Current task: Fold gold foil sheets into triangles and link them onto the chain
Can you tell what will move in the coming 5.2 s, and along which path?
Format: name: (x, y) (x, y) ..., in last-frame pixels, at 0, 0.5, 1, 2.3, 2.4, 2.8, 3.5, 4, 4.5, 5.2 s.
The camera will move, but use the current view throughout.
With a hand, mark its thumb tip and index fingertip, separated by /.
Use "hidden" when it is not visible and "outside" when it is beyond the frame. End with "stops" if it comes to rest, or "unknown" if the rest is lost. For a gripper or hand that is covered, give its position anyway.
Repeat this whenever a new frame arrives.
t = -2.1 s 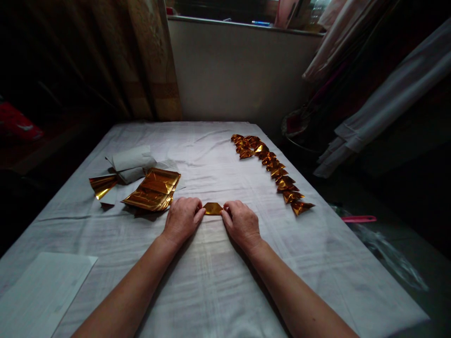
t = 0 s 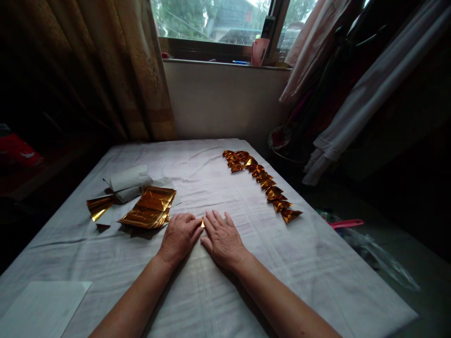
folded gold foil piece: (203, 223) (206, 223) (210, 222) (196, 203) stops
left hand: (201, 227)/(201, 224) (200, 228)/(202, 223) (201, 225)/(202, 224) (190, 202)/(190, 201) (187, 203)/(189, 200) (187, 201)/(190, 202) (187, 201)/(190, 204) (186, 201)/(189, 206) (187, 202)/(190, 208) (187, 201)/(188, 210)
right hand: (201, 237)/(202, 218) (207, 235)/(209, 217) (217, 231)/(217, 219) (203, 199)/(199, 201) (203, 198)/(199, 199) (204, 197)/(199, 197) (205, 197)/(201, 199) stops

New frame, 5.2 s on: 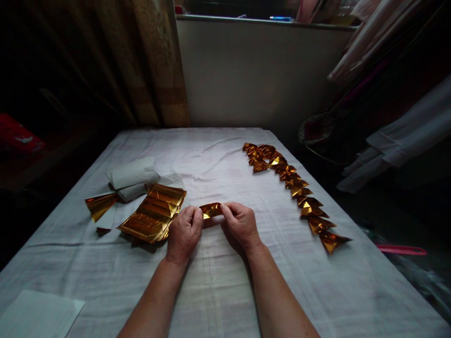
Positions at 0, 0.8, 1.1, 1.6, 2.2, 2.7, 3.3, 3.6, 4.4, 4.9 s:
folded gold foil piece: (211, 210) (212, 211) (213, 210) (210, 210) (212, 211) (222, 203) (261, 178) (269, 175) stops
right hand: (222, 205)/(217, 210) (224, 205)/(219, 212) (224, 205)/(220, 213) (220, 207)/(216, 215) (222, 207)/(218, 212) (236, 201)/(231, 201) (275, 180)/(272, 177) (272, 182)/(272, 176) (266, 185)/(261, 184) (265, 183)/(261, 181)

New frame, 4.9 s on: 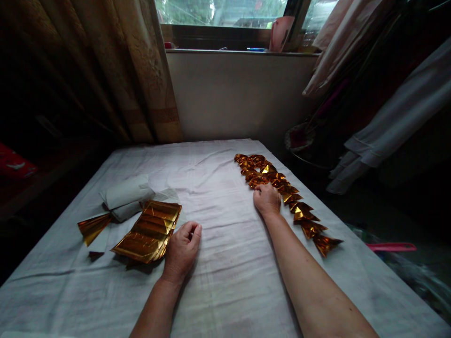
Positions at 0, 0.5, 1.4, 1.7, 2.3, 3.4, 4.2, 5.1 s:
gold foil sheet with white backing: (149, 232) (149, 232) (149, 227) (148, 228) (150, 228) (212, 230) (218, 235) (212, 230)
left hand: (200, 226)/(200, 233) (200, 226)/(197, 240) (169, 234)/(163, 227) (166, 230)/(165, 231) (160, 224)/(163, 222) (203, 220)/(199, 210) (194, 251)/(206, 236) (203, 240)/(204, 246)
right hand: (258, 191)/(255, 190) (255, 195)/(250, 193) (236, 213)/(231, 211) (236, 220)/(231, 219) (237, 218)/(231, 217) (229, 218)/(228, 204) (238, 212)/(238, 201) (231, 232)/(225, 222)

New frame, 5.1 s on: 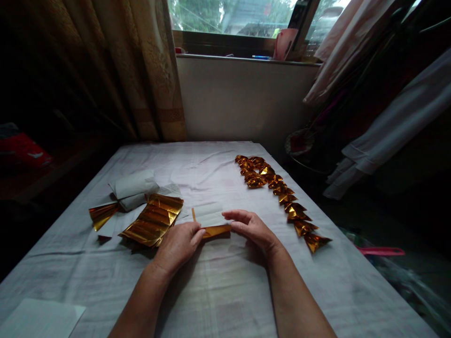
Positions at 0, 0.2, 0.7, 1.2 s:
gold foil sheet with white backing: (211, 221) (212, 224) (219, 237) (218, 237)
left hand: (202, 231)/(203, 237) (203, 230)/(203, 237) (205, 229)/(206, 231) (205, 230)/(207, 226)
right hand: (228, 224)/(223, 216) (228, 224)/(225, 224) (230, 228)/(228, 231) (232, 226)/(229, 226)

